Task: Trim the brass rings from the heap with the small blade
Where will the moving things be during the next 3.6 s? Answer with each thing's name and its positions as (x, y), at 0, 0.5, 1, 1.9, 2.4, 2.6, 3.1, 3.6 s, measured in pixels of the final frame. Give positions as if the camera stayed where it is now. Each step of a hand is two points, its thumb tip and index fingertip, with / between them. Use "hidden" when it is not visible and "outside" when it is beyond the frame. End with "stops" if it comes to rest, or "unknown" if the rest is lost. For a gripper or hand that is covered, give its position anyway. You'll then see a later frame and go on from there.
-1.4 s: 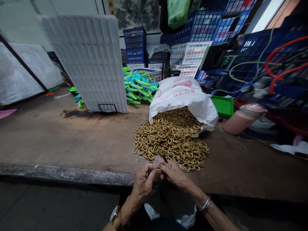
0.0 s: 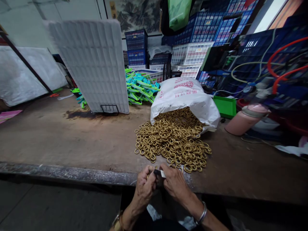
small blade with white handle: (160, 173) (162, 171) (186, 162) (173, 173) (169, 171) (169, 169) (169, 174) (165, 175)
left hand: (156, 171)/(155, 178) (156, 170)/(156, 177) (149, 166)/(151, 175) (161, 170)/(162, 173) (160, 170)/(159, 179) stops
right hand: (168, 177)/(160, 172) (168, 177)/(160, 174) (181, 163)/(179, 164) (166, 171)/(167, 173) (162, 168)/(164, 174) (162, 167)/(165, 174) (168, 175)/(165, 177) (173, 183)/(164, 177)

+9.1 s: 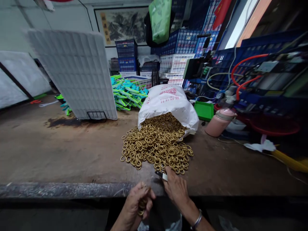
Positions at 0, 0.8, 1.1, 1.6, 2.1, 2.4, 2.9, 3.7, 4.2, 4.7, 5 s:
small blade with white handle: (162, 175) (166, 173) (166, 172) (162, 174) (162, 179) (156, 186) (158, 184) (157, 186) (161, 172) (158, 170) (161, 179)
handful of brass rings: (142, 205) (144, 197) (145, 191) (143, 191) (141, 190) (140, 190) (141, 194) (142, 198) hidden hidden hidden
brass ring: hidden (158, 180) (155, 183) (153, 182) (152, 183) (150, 184) (151, 185) (151, 188) hidden hidden hidden
left hand: (148, 185)/(151, 193) (151, 184)/(150, 182) (154, 184)/(156, 181) (154, 184)/(153, 190) (150, 183)/(150, 191) (150, 182)/(148, 190) (150, 187)/(150, 197) (152, 193)/(151, 202) (157, 202)/(157, 212) unknown
right hand: (168, 177)/(165, 170) (160, 175)/(158, 175) (156, 176)/(156, 179) (153, 177)/(156, 183) (155, 178)/(158, 186) (161, 193)/(153, 190) (165, 193)/(157, 190) (165, 194)/(157, 191) (164, 174)/(163, 170) (165, 172)/(161, 170) (161, 180)/(158, 179)

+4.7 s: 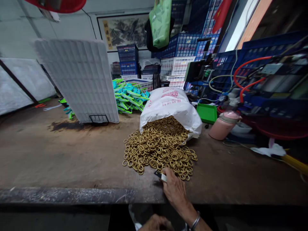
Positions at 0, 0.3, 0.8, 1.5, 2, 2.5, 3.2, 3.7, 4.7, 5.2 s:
small blade with white handle: (161, 176) (165, 185) (168, 179) (166, 179) (161, 189) (160, 190) (158, 174) (163, 176) (161, 182) (163, 185)
brass ring: hidden hidden hidden hidden hidden hidden hidden (159, 175) (152, 188) (153, 185)
right hand: (168, 177)/(164, 176) (164, 186)/(161, 186) (161, 180)/(161, 188) (158, 181)/(159, 187) (164, 194)/(157, 192) (163, 196)/(158, 197) (164, 178)/(161, 169) (161, 177)/(161, 181) (153, 182)/(156, 191) (158, 184)/(157, 190)

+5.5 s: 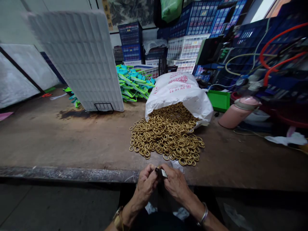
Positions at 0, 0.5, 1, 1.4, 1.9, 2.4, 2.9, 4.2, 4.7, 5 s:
small blade with white handle: (162, 173) (161, 174) (163, 162) (169, 162) (167, 164) (166, 163) (166, 168) (166, 152) (169, 161) (167, 162)
handful of brass rings: hidden hidden (152, 189) (149, 182) hidden hidden hidden (149, 184) hidden hidden
left hand: (158, 169)/(156, 175) (157, 173)/(156, 180) (156, 173)/(159, 178) (151, 167)/(152, 173) (157, 169)/(157, 173) (158, 169)/(158, 175) (155, 167)/(155, 172) (153, 170)/(155, 173) (154, 162)/(153, 163) (156, 161)/(156, 165)
right hand: (169, 179)/(160, 174) (168, 178)/(161, 174) (172, 164)/(167, 160) (169, 163)/(167, 164) (159, 167)/(162, 173) (159, 165)/(162, 172) (163, 169)/(162, 171) (172, 154)/(169, 152) (164, 159)/(164, 163) (161, 160)/(162, 164)

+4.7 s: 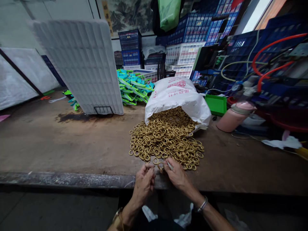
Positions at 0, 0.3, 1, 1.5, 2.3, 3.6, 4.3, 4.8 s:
small blade with white handle: (169, 165) (168, 167) (165, 161) (160, 171) (162, 164) (164, 163) (160, 172) (160, 165)
brass ring: (161, 170) (158, 170) (157, 168) (155, 169) (153, 169) (157, 171) (155, 170) hidden
left hand: (155, 167)/(154, 168) (156, 166)/(156, 170) (156, 167)/(156, 175) (155, 167)/(155, 174) (150, 167)/(154, 174) (156, 169)/(157, 177) (153, 167)/(152, 175) (156, 178)/(157, 187)
right hand: (164, 163)/(164, 168) (162, 164)/(162, 169) (158, 162)/(160, 170) (165, 176)/(158, 171) (154, 167)/(156, 175) (158, 165)/(160, 173) (165, 179)/(157, 176) (166, 170)/(161, 166)

